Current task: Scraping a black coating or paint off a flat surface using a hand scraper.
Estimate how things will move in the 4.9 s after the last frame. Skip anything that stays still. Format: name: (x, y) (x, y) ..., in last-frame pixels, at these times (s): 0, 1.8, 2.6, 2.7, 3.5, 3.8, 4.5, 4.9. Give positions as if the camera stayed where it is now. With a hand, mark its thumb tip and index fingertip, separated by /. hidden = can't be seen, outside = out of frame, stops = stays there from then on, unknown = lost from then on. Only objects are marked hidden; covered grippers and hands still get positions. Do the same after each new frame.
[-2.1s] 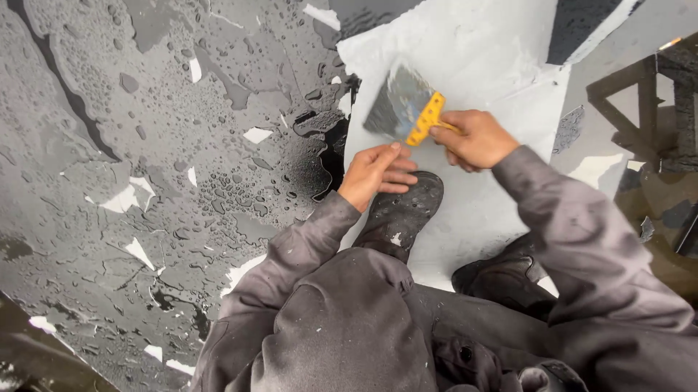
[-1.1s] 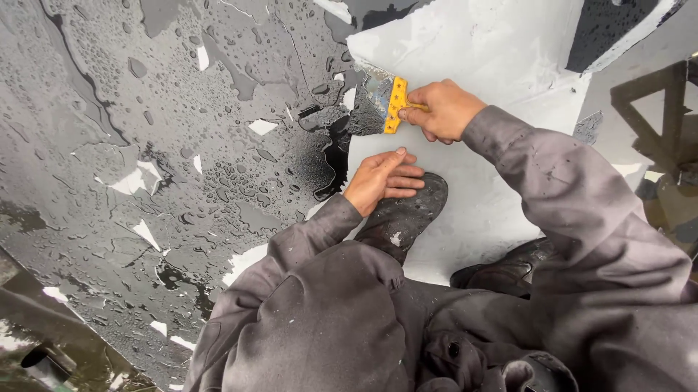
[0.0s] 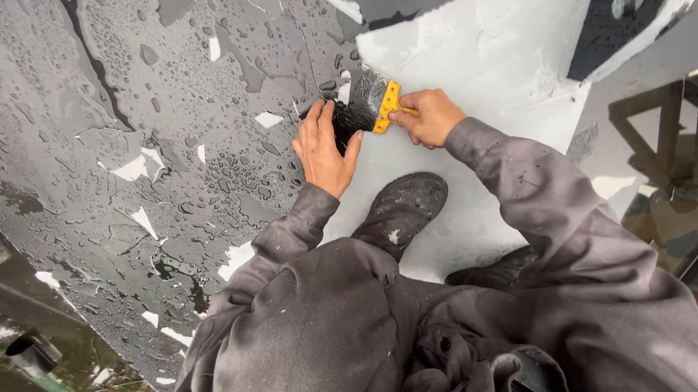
yellow-handled scraper: (383, 106) (379, 85) (349, 135) (322, 127) (299, 241) (329, 245) (310, 240) (299, 230)
long gray-backed coating strip: (333, 96) (251, 142) (211, 59) hidden hidden hidden hidden hidden
left hand: (359, 137)/(330, 105) (254, 178)/(244, 186) (183, 51)/(186, 52) (169, 74)/(176, 69) (305, 271)/(321, 262) (325, 255)/(346, 250) (304, 241)/(318, 243) (294, 235)/(307, 237)
right hand: (391, 121)/(394, 123) (393, 113)/(405, 101) (372, 151)/(383, 134) (346, 144)/(356, 130) (319, 254)/(327, 253) (340, 255)/(349, 259) (310, 254)/(317, 258) (300, 243)/(308, 249)

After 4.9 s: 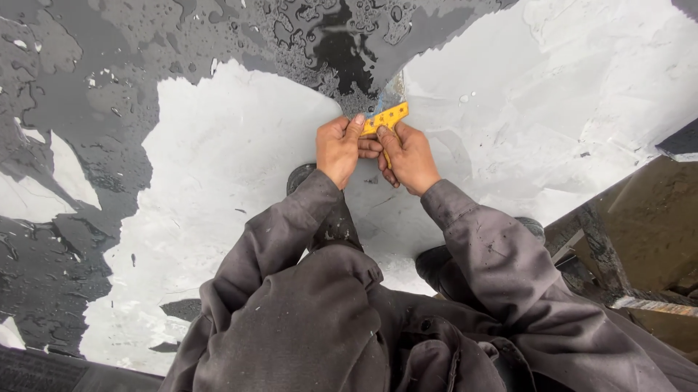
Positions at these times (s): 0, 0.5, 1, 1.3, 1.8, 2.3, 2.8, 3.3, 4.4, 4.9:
yellow-handled scraper: (382, 115) (375, 108) (398, 59) (404, 73) (438, 117) (441, 84) (458, 70) (475, 44) (516, 78) (521, 40)
angular black coating flake: (354, 85) (361, 70) (337, 48) (292, 26) hidden hidden hidden hidden hidden hidden
dark coating flake: hidden hidden hidden hidden hidden hidden (447, 36) (434, 10) hidden hidden
left hand: (360, 117)/(370, 131) (347, 92)/(354, 113) (292, 37)/(315, 56) (234, 12)/(244, 12) (371, 121)/(376, 109) (406, 135)/(408, 121) (420, 139)/(424, 129) (400, 54)/outside (277, 27)/outside (434, 97)/(432, 95)
right hand: (381, 131)/(379, 145) (376, 127)/(373, 138) (399, 101)/(395, 101) (410, 114)/(405, 111) (444, 132)/(430, 147) (444, 98)/(434, 115) (464, 80)/(456, 100) (488, 58)/(479, 76) (514, 104)/(498, 116) (528, 60)/(517, 74)

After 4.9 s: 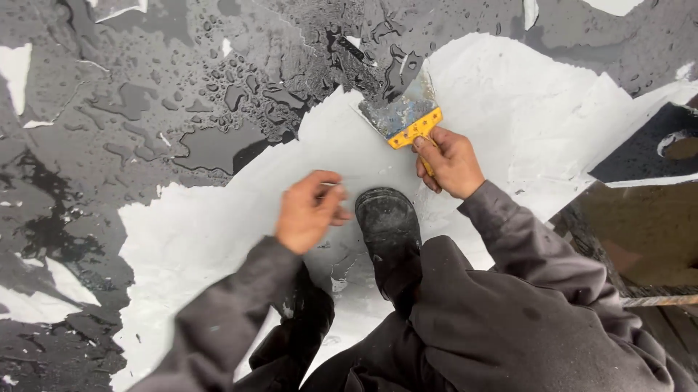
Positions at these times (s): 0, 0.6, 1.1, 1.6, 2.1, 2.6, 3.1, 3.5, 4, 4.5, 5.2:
yellow-handled scraper: (412, 123) (439, 87) (386, 106) (371, 70) (331, 179) (318, 166) (315, 156) (315, 146) (319, 145) (180, 114) (370, 133)
cracked dark coating piece: (390, 74) (399, 69) (380, 61) hidden hidden hidden hidden hidden hidden hidden hidden
left hand: (339, 190)/(342, 183) (379, 164)/(374, 154) (351, 155)/(339, 141) (339, 188)/(339, 178) (328, 206)/(347, 203) (310, 180)/(330, 182) (305, 171)/(325, 173) (310, 162)/(331, 159) (313, 159)/(334, 155) (172, 150)/(222, 151) (309, 177)/(310, 167)
right hand: (420, 140)/(416, 151) (453, 100)/(454, 108) (383, 124)/(381, 136) (378, 94)/(373, 103) (341, 203)/(337, 200) (328, 185)/(329, 188) (322, 174)/(321, 176) (323, 162)/(325, 168) (322, 161)/(319, 164) (209, 147)/(216, 154) (381, 146)/(382, 163)

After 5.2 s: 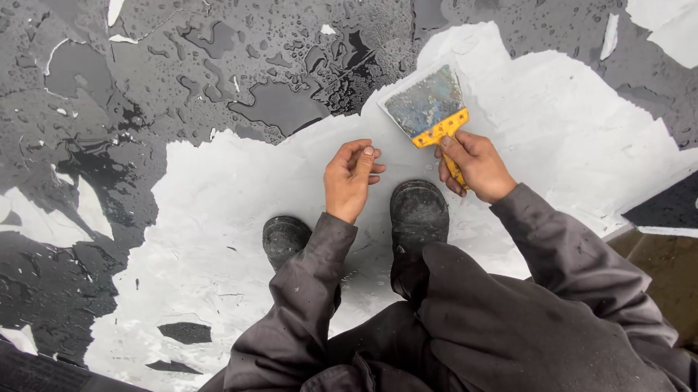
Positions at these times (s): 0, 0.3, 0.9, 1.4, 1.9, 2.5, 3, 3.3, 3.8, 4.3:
yellow-handled scraper: (437, 122) (422, 98) (436, 73) (455, 52) (441, 54) (426, 102) (380, 139) (357, 176) (364, 151) (327, 168)
narrow black coating strip: hidden (366, 83) (389, 62) (385, 63) (308, 48) hidden hidden hidden hidden hidden
dark coating flake: hidden hidden hidden hidden (425, 17) (414, 45) hidden hidden hidden hidden
small black coating chip: hidden hidden hidden hidden (316, 115) (316, 115) (292, 123) hidden hidden hidden
left hand: (368, 152)/(369, 144) (363, 143)/(349, 123) (372, 95)/(364, 89) (366, 93)/(363, 99) (298, 66)/(285, 64) (329, 136)/(304, 114) (293, 129)/(277, 119) (206, 168)/(187, 152) (357, 178)/(359, 178) (321, 182)/(332, 182)
right hand: (445, 137)/(441, 154) (426, 112)/(422, 131) (444, 86)/(442, 108) (463, 64)/(470, 85) (452, 72)/(451, 92) (431, 137)/(426, 133) (390, 178)/(387, 174) (369, 194)/(367, 197) (375, 168)/(384, 182) (330, 183)/(332, 194)

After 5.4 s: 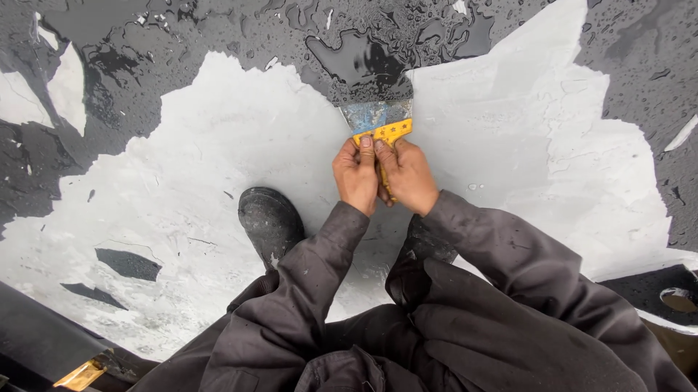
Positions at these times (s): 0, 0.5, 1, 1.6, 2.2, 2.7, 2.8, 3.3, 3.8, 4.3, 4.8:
yellow-handled scraper: (382, 128) (389, 121) (363, 114) (369, 113) (398, 111) (442, 124) (443, 123) (453, 110) (461, 91) (468, 73) (491, 53)
wide black coating flake: (371, 85) (371, 85) (361, 81) (359, 72) outside hidden hidden hidden hidden hidden hidden
large pointed black coating flake: hidden hidden hidden hidden hidden hidden hidden hidden hidden (477, 30) (496, 8)
left hand: (365, 137)/(378, 146) (378, 131)/(390, 135) (347, 117)/(354, 129) (319, 83)/(321, 94) (96, 6)/outside (434, 149)/(423, 139) (443, 150)/(439, 141) (459, 129)/(461, 138) (464, 106)/(472, 124) (476, 82)/(485, 110) (455, 91)/(448, 102)
right hand: (380, 143)/(378, 159) (390, 136)/(387, 154) (357, 126)/(352, 144) (362, 135)/(357, 142) (395, 145)/(385, 150) (444, 142)/(430, 149) (444, 141)/(429, 141) (463, 127)/(446, 131) (463, 111)/(449, 123) (478, 87)/(463, 104) (491, 83)/(479, 101)

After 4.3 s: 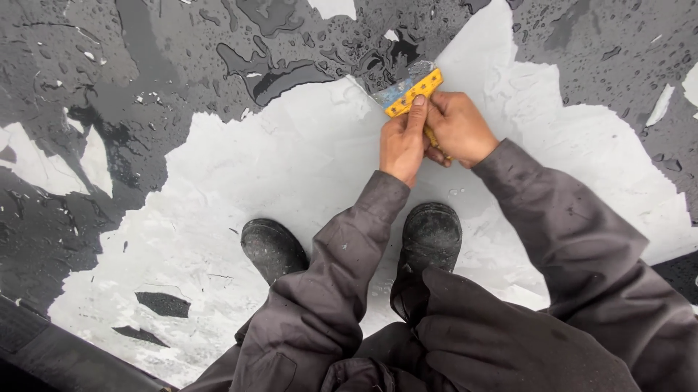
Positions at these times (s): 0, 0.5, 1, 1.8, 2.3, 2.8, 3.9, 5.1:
yellow-handled scraper: (411, 90) (415, 72) (389, 59) (368, 129) (364, 110) (377, 120) (370, 85) (357, 80)
large pointed black coating flake: (409, 52) (409, 34) (356, 22) (355, 69) (360, 67) hidden hidden hidden
left hand: (418, 98)/(437, 120) (393, 110)/(394, 119) (328, 72)/(328, 55) (323, 77)/(299, 42) (302, 70)/(294, 66) unknown
right hand: (422, 101)/(414, 119) (420, 98)/(418, 115) (398, 91)/(405, 104) (382, 147)/(380, 152) (373, 138)/(374, 148) (388, 150)/(384, 161) (378, 99)/(377, 113) (375, 105)/(373, 121)

